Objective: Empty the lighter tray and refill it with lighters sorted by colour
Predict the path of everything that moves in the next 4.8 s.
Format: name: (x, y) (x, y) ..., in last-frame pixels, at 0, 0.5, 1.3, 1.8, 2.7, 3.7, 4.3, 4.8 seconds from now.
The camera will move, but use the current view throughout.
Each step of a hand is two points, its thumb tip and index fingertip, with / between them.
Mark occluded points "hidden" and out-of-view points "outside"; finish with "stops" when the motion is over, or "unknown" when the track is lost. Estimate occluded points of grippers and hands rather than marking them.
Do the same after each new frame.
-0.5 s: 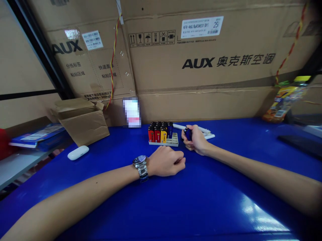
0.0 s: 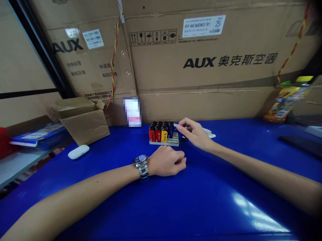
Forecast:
dark blue lighter: (179, 127) (172, 133) (172, 133) (172, 133) (172, 133) (172, 133) (172, 133) hidden
dark blue lighter: hidden hidden hidden (197, 126) (192, 119) (190, 132) (184, 127) (171, 135)
right hand: (177, 126)/(180, 129) (172, 129)/(175, 130) (188, 122)/(188, 125) (196, 128)/(192, 128) (190, 123)/(190, 121) (188, 123)/(190, 136) (179, 123)/(179, 126) (171, 134)/(171, 127)

